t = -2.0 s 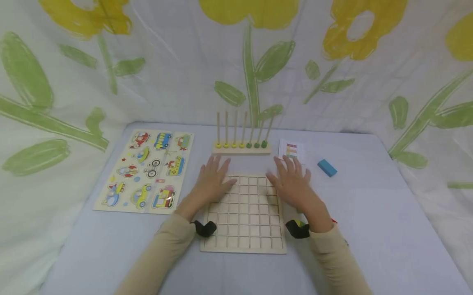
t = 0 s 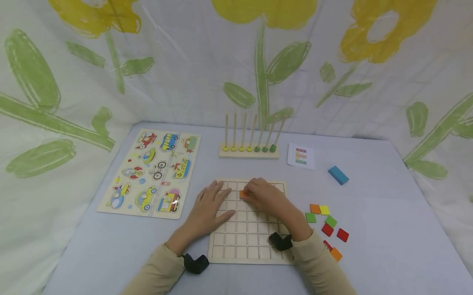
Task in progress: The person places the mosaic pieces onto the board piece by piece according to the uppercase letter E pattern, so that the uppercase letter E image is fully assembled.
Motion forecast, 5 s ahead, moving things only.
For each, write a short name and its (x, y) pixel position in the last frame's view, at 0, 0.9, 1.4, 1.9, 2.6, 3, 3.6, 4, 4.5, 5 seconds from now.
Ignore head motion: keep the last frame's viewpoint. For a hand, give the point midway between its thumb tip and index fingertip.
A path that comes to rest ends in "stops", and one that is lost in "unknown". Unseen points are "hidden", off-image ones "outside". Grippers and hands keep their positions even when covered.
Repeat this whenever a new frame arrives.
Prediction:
yellow square mosaic tile: (324, 210) (324, 210) (324, 210) (324, 210) (325, 208) (313, 201) (254, 196) stops
right hand: (241, 196) (239, 197) (282, 198) (318, 209) (320, 212) (310, 206) (255, 198) (250, 196) (249, 197) (274, 198)

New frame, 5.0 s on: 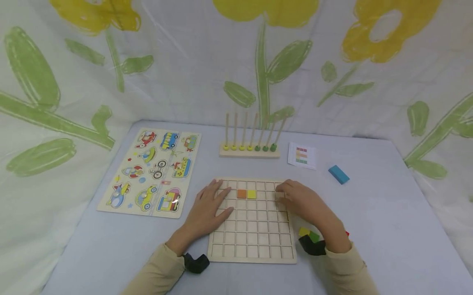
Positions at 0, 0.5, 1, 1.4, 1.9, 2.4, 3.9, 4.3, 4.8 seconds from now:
orange square mosaic tile: (315, 208) (315, 208) (315, 205) (311, 200) (278, 196) (263, 194) stops
right hand: (275, 197) (310, 208) (312, 206) (309, 202) (277, 200) (262, 198) (339, 234) stops

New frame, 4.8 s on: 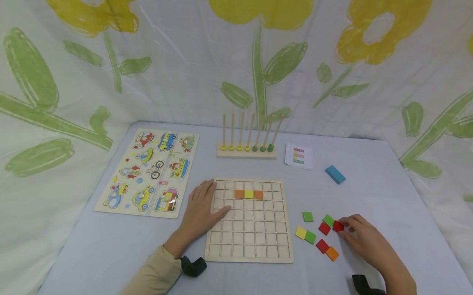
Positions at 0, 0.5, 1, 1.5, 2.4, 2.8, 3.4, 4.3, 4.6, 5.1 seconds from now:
red square mosaic tile: (338, 226) (301, 201) (252, 200) (238, 203) stops
green square mosaic tile: (328, 220) (328, 220) (328, 220) (328, 220) (328, 220) (328, 220) (327, 219) (321, 213) (295, 203) (247, 210)
right hand: (335, 231) (298, 206) (250, 204) (238, 207) (252, 203) (298, 211) (324, 225) (318, 216) (293, 208) (247, 214)

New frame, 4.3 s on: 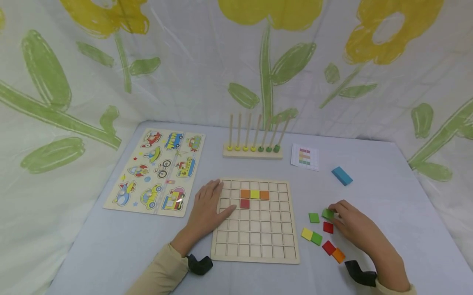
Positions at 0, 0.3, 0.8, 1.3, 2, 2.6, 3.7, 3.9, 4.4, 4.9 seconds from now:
green square mosaic tile: (327, 214) (302, 204) (254, 210) (244, 214) stops
red square mosaic tile: (328, 228) (328, 228) (328, 228) (328, 228) (328, 228) (328, 228) (319, 218) (301, 215) (261, 214) (255, 213)
right hand: (325, 217) (300, 209) (253, 214) (244, 216) (252, 216) (317, 225) (315, 224) (299, 220) (260, 217) (254, 217)

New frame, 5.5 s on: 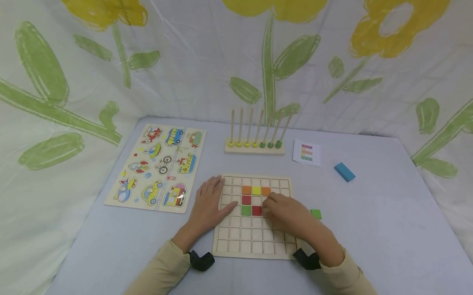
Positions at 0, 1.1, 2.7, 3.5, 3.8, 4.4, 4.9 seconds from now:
green square mosaic tile: (316, 214) (314, 210) (267, 212) stops
orange square mosaic tile: (341, 251) (341, 251) (341, 251) (341, 251) (341, 251) (340, 240) (324, 226)
right hand: (262, 213) (312, 213) (264, 214) (312, 223) (333, 248) (334, 242) (320, 232)

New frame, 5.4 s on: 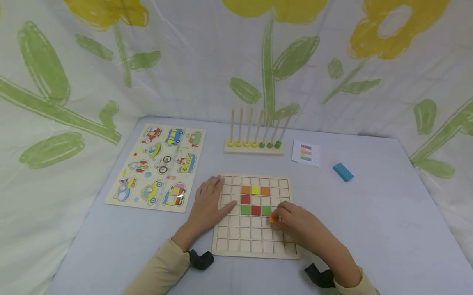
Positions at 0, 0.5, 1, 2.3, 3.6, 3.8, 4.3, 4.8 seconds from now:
orange square mosaic tile: (273, 218) (250, 223) (245, 221) stops
red square mosaic tile: (327, 241) (327, 241) (327, 241) hidden (328, 234) (323, 231) (270, 227) (248, 234)
right hand: (271, 224) (247, 226) (242, 224) (280, 216) (325, 239) (319, 237) (268, 233) (246, 237)

